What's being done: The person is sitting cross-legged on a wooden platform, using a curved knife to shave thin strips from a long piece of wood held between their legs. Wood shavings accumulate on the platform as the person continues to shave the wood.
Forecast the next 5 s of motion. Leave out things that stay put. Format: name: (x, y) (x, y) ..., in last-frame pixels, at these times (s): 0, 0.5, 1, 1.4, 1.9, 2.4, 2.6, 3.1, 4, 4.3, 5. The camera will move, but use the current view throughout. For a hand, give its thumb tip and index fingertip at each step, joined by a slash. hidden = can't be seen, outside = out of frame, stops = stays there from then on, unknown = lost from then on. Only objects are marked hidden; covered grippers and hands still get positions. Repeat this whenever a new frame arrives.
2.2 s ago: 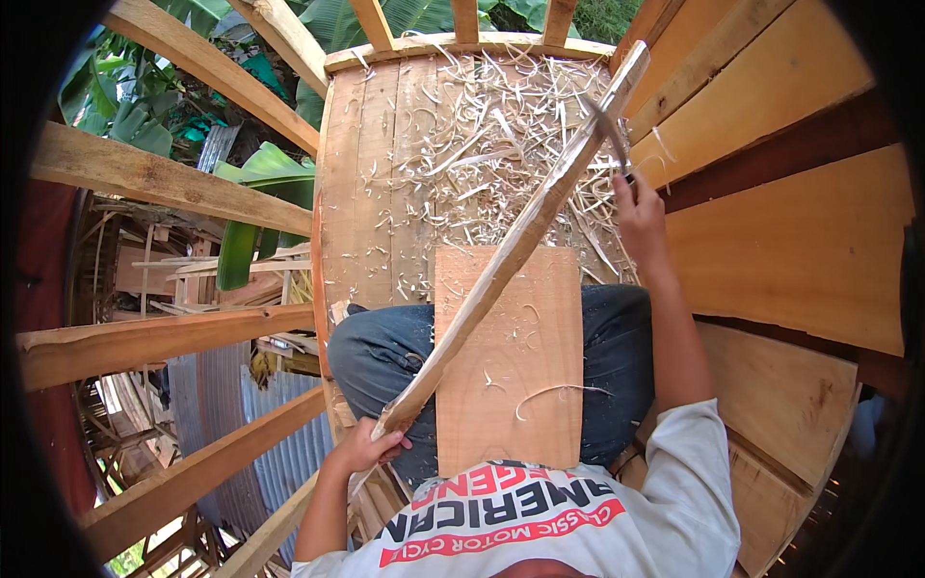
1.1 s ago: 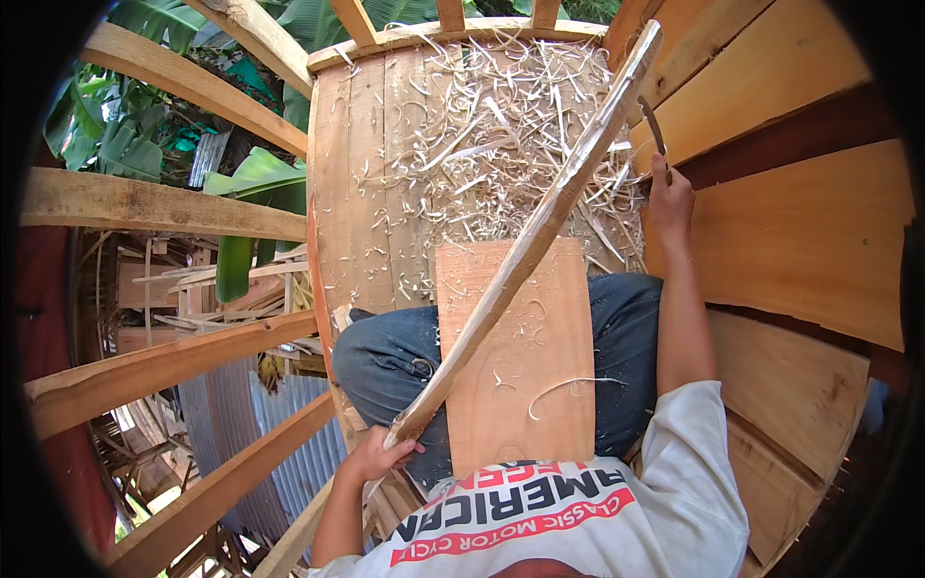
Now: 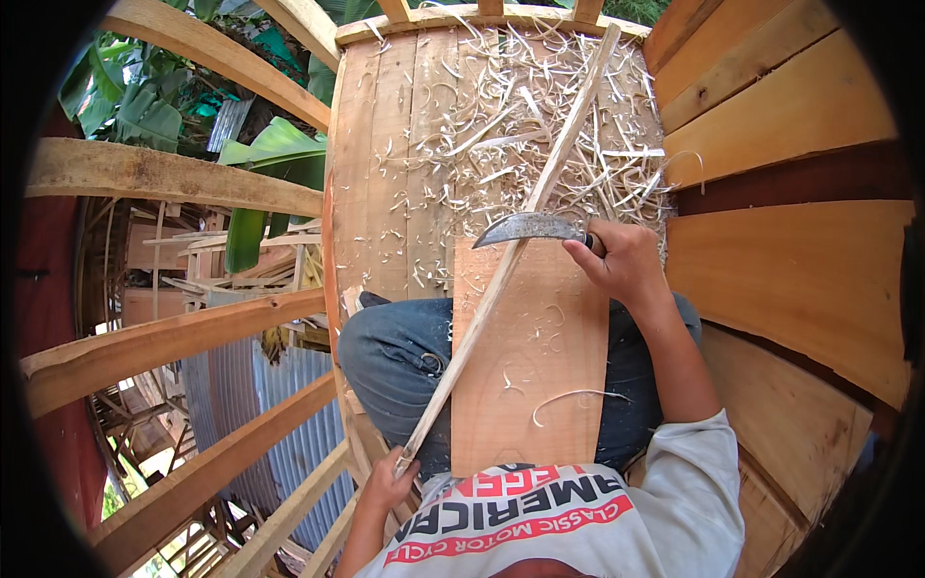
long wooden stick: (509, 260) (532, 260) (506, 260) (528, 256) (506, 256) (523, 255) (514, 252) (508, 246) (538, 250) (524, 256) (514, 283)
curved knife: (546, 227) (685, 139) (555, 217) (682, 125) (554, 196) (573, 223) (563, 213) (628, 115) (651, 110) (635, 243) (564, 234)
left hand: (417, 465)/(408, 462) (418, 463)/(410, 459) (424, 465)/(416, 460) (424, 465)/(417, 458) (431, 463)/(421, 459) (430, 462)/(420, 458) (433, 462)/(420, 458) (447, 458)/(426, 452) stops
right hand: (566, 238)/(603, 251) (674, 174)/(678, 207) (575, 240)/(615, 254) (677, 162)/(688, 201) (571, 213)/(618, 225) (600, 233)/(634, 253) (579, 235)/(622, 249) (628, 148)/(647, 180) (664, 138)/(682, 185) (637, 274)/(652, 290) (573, 261)/(612, 273)

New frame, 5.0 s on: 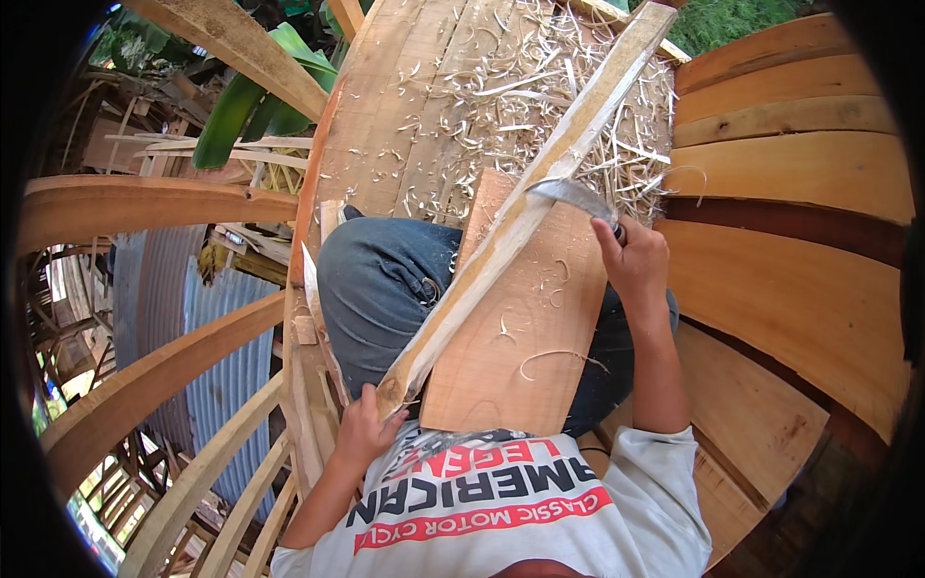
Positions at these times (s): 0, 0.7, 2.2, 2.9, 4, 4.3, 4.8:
long wooden stick: (506, 236) (498, 240) (489, 246) (472, 254) (489, 238) (476, 227) (477, 210)
curved knife: (582, 198) (534, 243) (549, 197) (520, 233) (649, 194) (588, 159) (523, 193)
left hand: (408, 412)/(377, 396) (389, 417)/(377, 393) (372, 408)/(372, 408) (375, 407)/(375, 412) (396, 414)/(380, 399) (388, 410)/(378, 392) (387, 405)/(378, 391)
right hand: (587, 223)/(615, 246) (552, 253)/(590, 270) (558, 228)/(593, 251) (537, 247)/(582, 265) (637, 225)/(636, 258) (583, 196)/(599, 225) (560, 182)/(587, 195)

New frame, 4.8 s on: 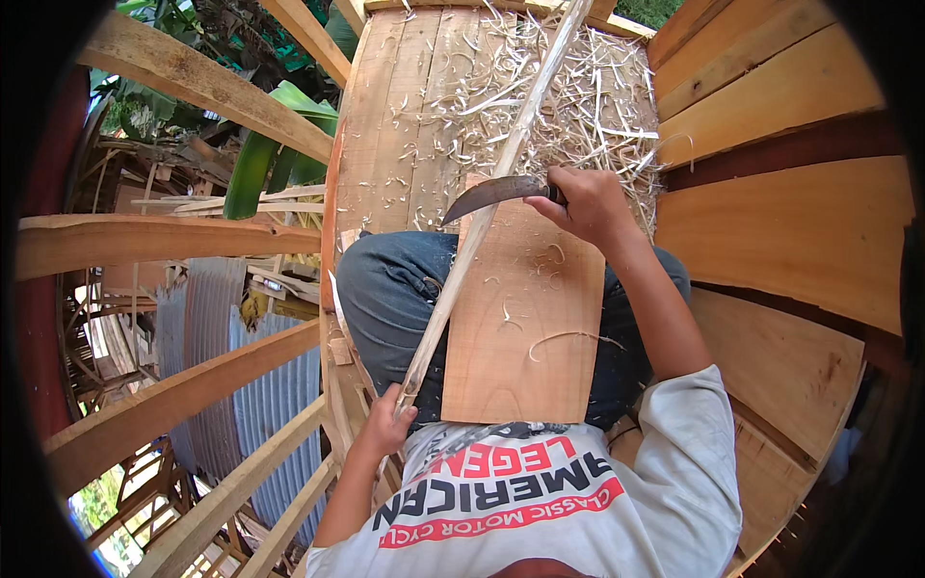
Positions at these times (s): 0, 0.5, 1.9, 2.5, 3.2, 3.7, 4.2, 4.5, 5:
long wooden stick: (481, 217) (489, 216) (498, 244) (510, 244) (512, 233) (515, 231) (529, 204) (524, 203) (513, 200)
curved knife: (509, 188) (559, 112) (532, 241) (557, 194) (571, 175) (580, 153) (612, 105) (576, 162) (561, 146)
left hand: (417, 407)/(410, 397) (419, 406)/(409, 394) (405, 399)/(396, 397) (406, 398)/(399, 395) (400, 396)/(395, 393) (399, 398)/(396, 395) (401, 395)/(397, 392) (399, 397)/(395, 397) (397, 395)/(391, 398)
right hand: (538, 170)/(570, 179) (580, 132)/(596, 154) (543, 254)/(593, 259) (558, 215)/(603, 228) (568, 196)/(612, 209) (571, 191)/(605, 197) (589, 157)/(626, 172) (577, 191)/(611, 194) (575, 154)/(606, 170)

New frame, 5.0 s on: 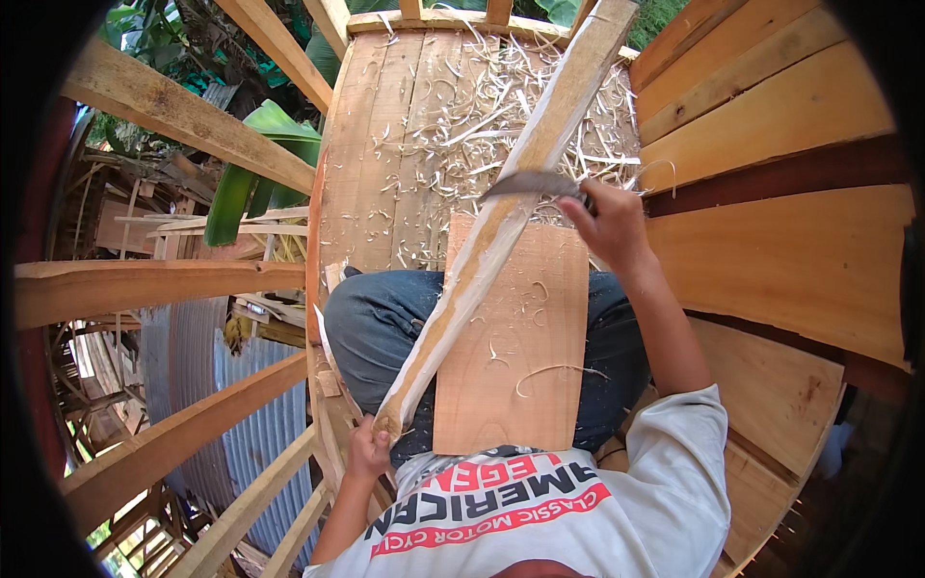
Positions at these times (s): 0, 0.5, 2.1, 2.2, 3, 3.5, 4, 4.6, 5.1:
long wooden stick: (494, 231) (493, 224) (471, 227) (471, 228) (470, 232) (463, 232) (458, 226) (470, 206) (473, 202)
curved knife: (543, 184) (553, 215) (503, 250) (510, 231) (516, 223) (520, 198) (522, 185) (541, 145) (558, 132)
right hand: (558, 193)/(588, 205) (556, 225)/(581, 225) (519, 255)/(547, 253) (523, 247)/(550, 247) (529, 232)/(556, 230) (528, 221)/(559, 221) (538, 194)/(564, 208) (545, 167)/(570, 175) (560, 152)/(572, 173)

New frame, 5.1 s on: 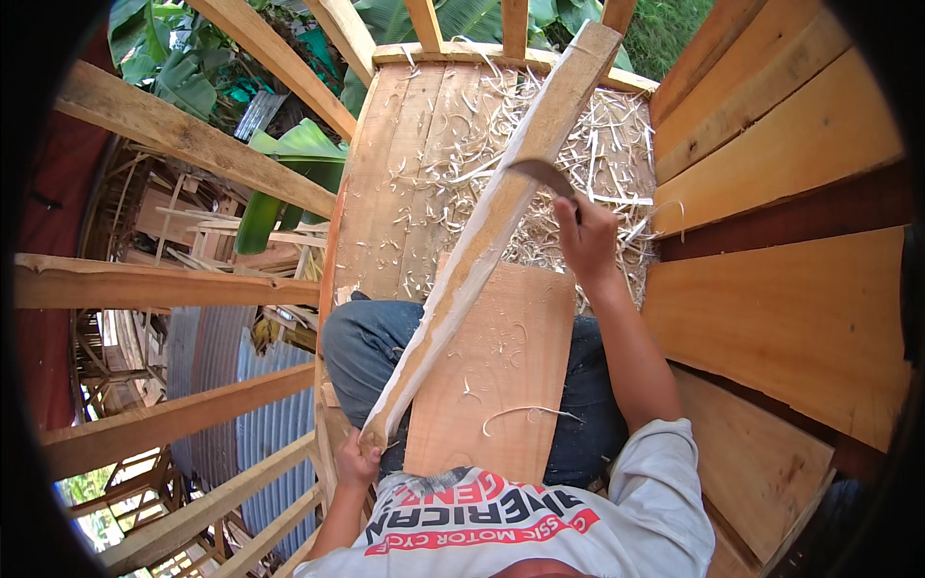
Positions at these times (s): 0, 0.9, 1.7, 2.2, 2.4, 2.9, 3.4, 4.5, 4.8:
long wooden stick: (481, 240) (468, 279) (488, 339) (474, 350) (475, 351) (470, 362) (462, 371) (461, 391) (465, 390)
curved knife: (551, 176) (590, 189) (546, 227) (476, 435) (465, 420) (454, 435) (434, 439) (449, 435) (548, 345)
left hand: (381, 448)/(371, 435) (367, 442)/(375, 439) (428, 471)/(421, 471) (421, 475)/(419, 483) (418, 475)/(423, 485) (406, 459)/(428, 496) (405, 461)/(414, 500) (399, 460)/(411, 503) (405, 470)/(414, 503)
right hand: (548, 198)/(566, 218) (563, 201)/(576, 236) (549, 255)/(559, 268) (488, 448)/(517, 447) (484, 450)/(499, 440) (475, 463)/(490, 457) (456, 461)/(477, 460) (474, 453)/(494, 450) (554, 390)/(568, 397)

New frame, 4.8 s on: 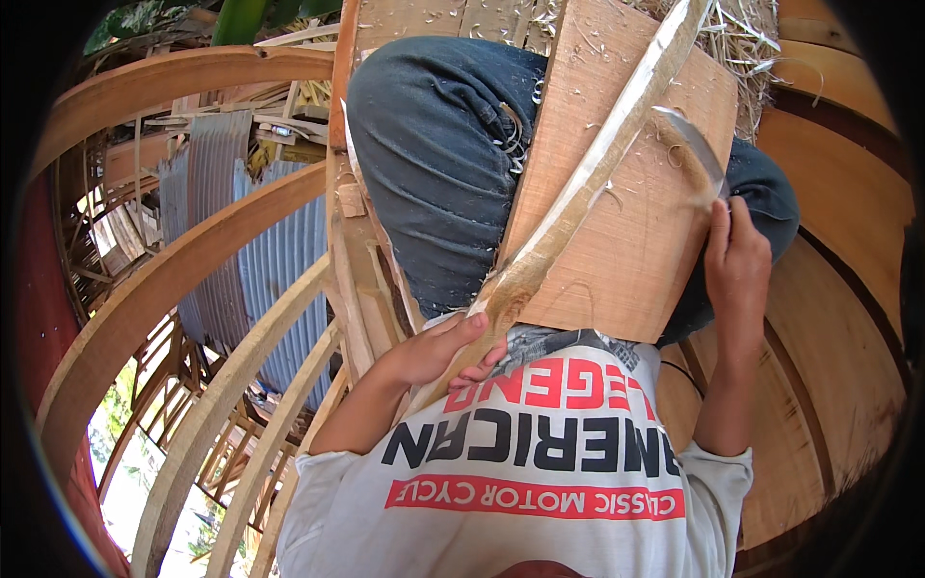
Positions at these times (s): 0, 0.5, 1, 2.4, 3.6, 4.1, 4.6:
curved knife: (699, 152) (588, 212) (541, 266) (580, 241) (624, 204) (581, 251) (697, 177)
right hand: (702, 213)/(711, 227) (617, 259)/(639, 268) (584, 300)/(611, 302) (617, 281)/(641, 287) (663, 250)/(680, 261) (619, 283)/(646, 283) (715, 239)/(721, 254)

